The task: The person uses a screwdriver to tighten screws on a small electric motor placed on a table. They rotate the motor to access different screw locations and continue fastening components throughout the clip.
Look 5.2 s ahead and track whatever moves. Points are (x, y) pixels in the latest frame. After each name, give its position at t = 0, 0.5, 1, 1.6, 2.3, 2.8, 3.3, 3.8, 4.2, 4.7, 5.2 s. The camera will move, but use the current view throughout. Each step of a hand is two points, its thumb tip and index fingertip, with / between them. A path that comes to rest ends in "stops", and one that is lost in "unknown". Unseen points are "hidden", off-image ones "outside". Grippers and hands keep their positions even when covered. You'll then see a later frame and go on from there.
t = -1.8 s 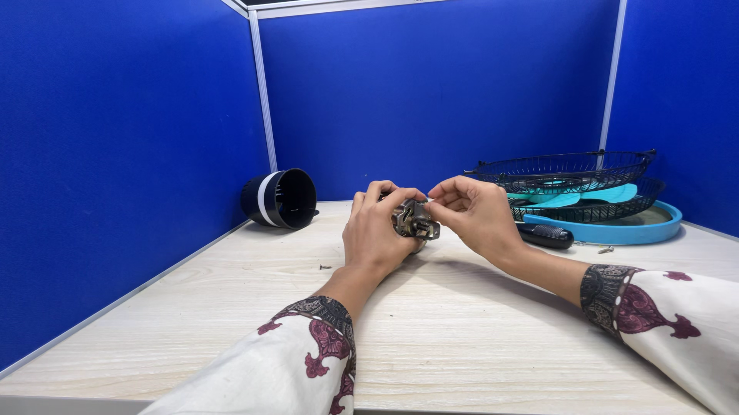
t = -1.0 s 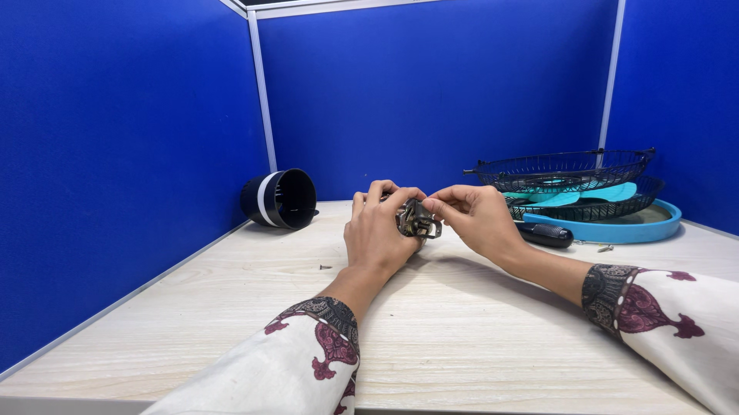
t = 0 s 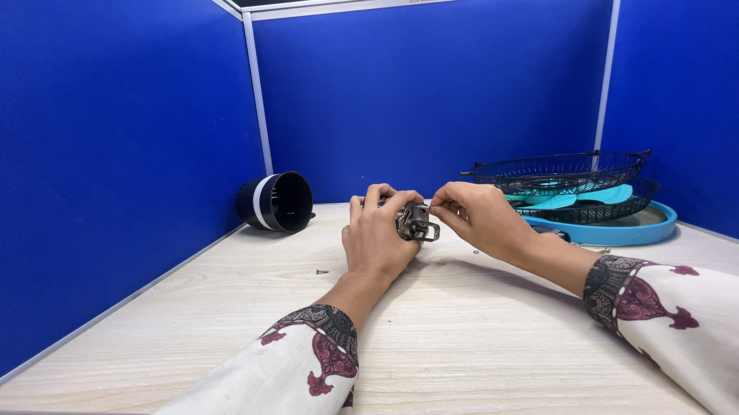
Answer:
small metal electric motor: (406, 220) (407, 221) (407, 222) (405, 221) (404, 219) (390, 214) (392, 217) (391, 217) (383, 210) stops
black-handled screwdriver: (543, 233) (543, 233) (543, 233) (510, 231) (510, 195) (518, 196) (509, 201) (510, 210) (504, 208) (508, 208) (506, 217)
small metal screw: (428, 206) (421, 204) (422, 206) (423, 205) (421, 204) (406, 198) stops
left hand: (413, 242)/(420, 207) (415, 241)/(421, 206) (411, 245)/(421, 206) (411, 244)/(418, 206) (408, 243)/(416, 204) (396, 235)/(400, 199) (398, 237)/(404, 201) (397, 240)/(404, 198) (396, 239)/(365, 197) (399, 243)/(373, 199) (399, 244)/(373, 200)
right hand: (433, 213)/(437, 208) (427, 209)/(435, 214) (426, 212)/(438, 223) (556, 242)/(554, 230) (555, 208)/(551, 198) (576, 190)/(566, 189) (570, 198)/(562, 194) (572, 188)/(553, 205) (551, 228)/(547, 210) (557, 201)/(539, 199) (544, 219)/(528, 212)

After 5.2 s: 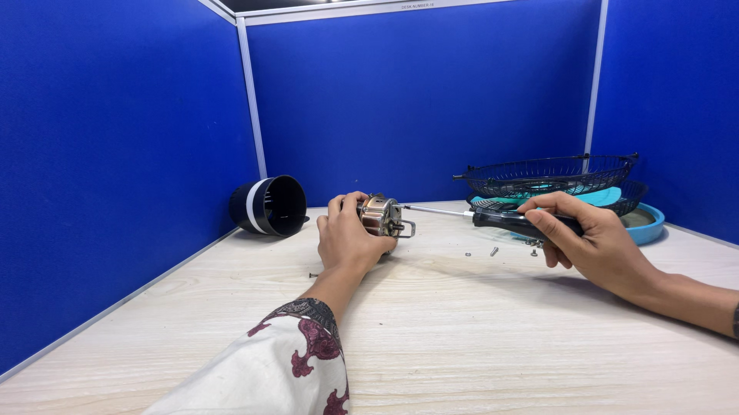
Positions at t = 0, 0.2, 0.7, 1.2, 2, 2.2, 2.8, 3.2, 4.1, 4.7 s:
black-handled screwdriver: (498, 220) (498, 221) (499, 214) (497, 210) (496, 199) (495, 206) (495, 208) (496, 202) (496, 215) (494, 205)
right hand: (536, 222)/(521, 215) (531, 244)/(534, 206) (537, 226)/(536, 210) (534, 226)/(540, 195) (549, 196)/(537, 185) (544, 224)/(542, 190) (534, 227)/(532, 196) (534, 221)/(541, 187) (532, 235)/(536, 210) (536, 225)/(530, 196)

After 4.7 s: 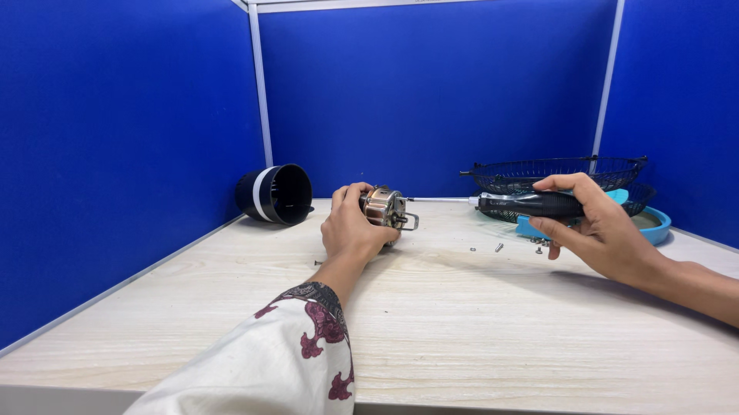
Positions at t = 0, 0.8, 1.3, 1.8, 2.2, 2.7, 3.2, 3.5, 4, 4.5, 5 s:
right hand: (543, 225)/(539, 196) (540, 234)/(533, 199) (536, 231)/(545, 200) (546, 191)/(530, 203) (542, 193)/(532, 193) (543, 194)/(534, 191) (551, 194)/(532, 201) (531, 224)/(521, 205) (537, 216)/(537, 197) (539, 221)/(538, 204) (542, 194)/(533, 192)

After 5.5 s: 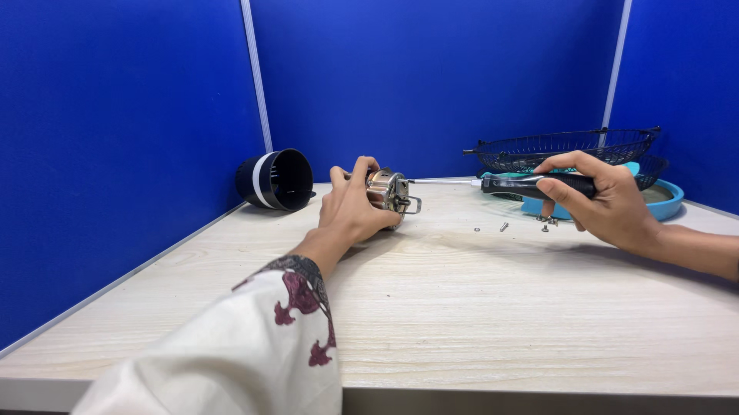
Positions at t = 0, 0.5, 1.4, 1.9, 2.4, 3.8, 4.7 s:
left hand: (396, 223)/(376, 169) (396, 222)/(375, 168) (396, 225)/(374, 161) (399, 225)/(376, 148) (399, 227)/(358, 148) (396, 224)/(374, 169) (395, 223)/(373, 169)
right hand: (548, 188)/(540, 177) (552, 194)/(553, 190) (538, 182)/(521, 188) (535, 197)/(529, 181) (549, 161)/(550, 160) (539, 204)/(538, 172) (538, 181)/(525, 178)

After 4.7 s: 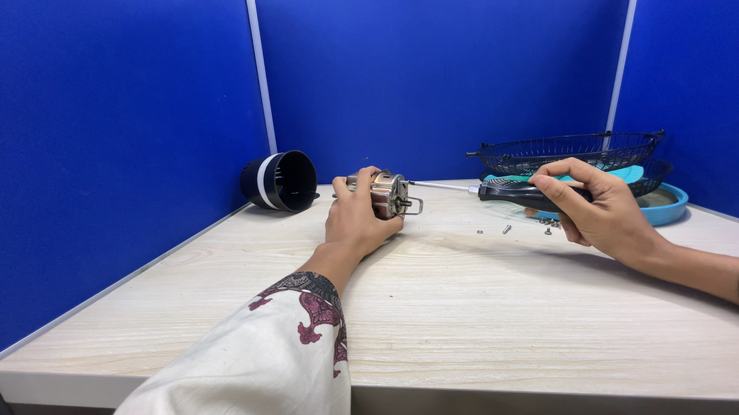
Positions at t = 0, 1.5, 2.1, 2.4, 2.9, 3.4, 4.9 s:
small metal electric motor: (386, 195) (385, 197) (387, 198) (389, 199) (390, 199) (396, 198) (401, 197)
black-handled screwdriver: (505, 193) (496, 171) (492, 178) (479, 176) (486, 170) (493, 163) (511, 169)
left hand: (399, 226)/(377, 172) (397, 229)/(376, 173) (402, 229)/(380, 163) (404, 230)/(384, 170) (401, 230)/(383, 174) (406, 229)/(384, 173) (412, 192)/(409, 176)
right hand: (543, 186)/(529, 182) (533, 184)/(547, 151) (515, 196)/(544, 156) (495, 204)/(520, 156) (505, 187)/(544, 141) (515, 172)/(545, 132) (553, 155)/(570, 145)

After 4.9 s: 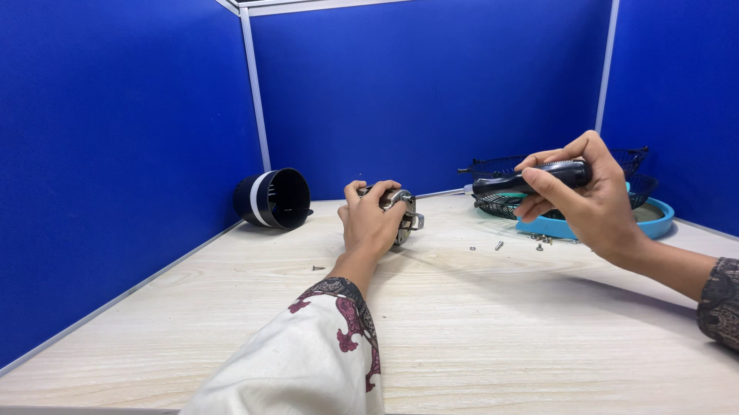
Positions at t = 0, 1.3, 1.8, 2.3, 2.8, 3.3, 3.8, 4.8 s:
black-handled screwdriver: (499, 184) (498, 190) (497, 200) (496, 201) stops
right hand: (538, 171)/(554, 161) (525, 205)/(526, 181) (526, 206)/(519, 196) (521, 214)/(519, 190) (527, 234)/(510, 203) (518, 230)/(511, 199) (519, 228)/(516, 191) (527, 210)/(519, 199)

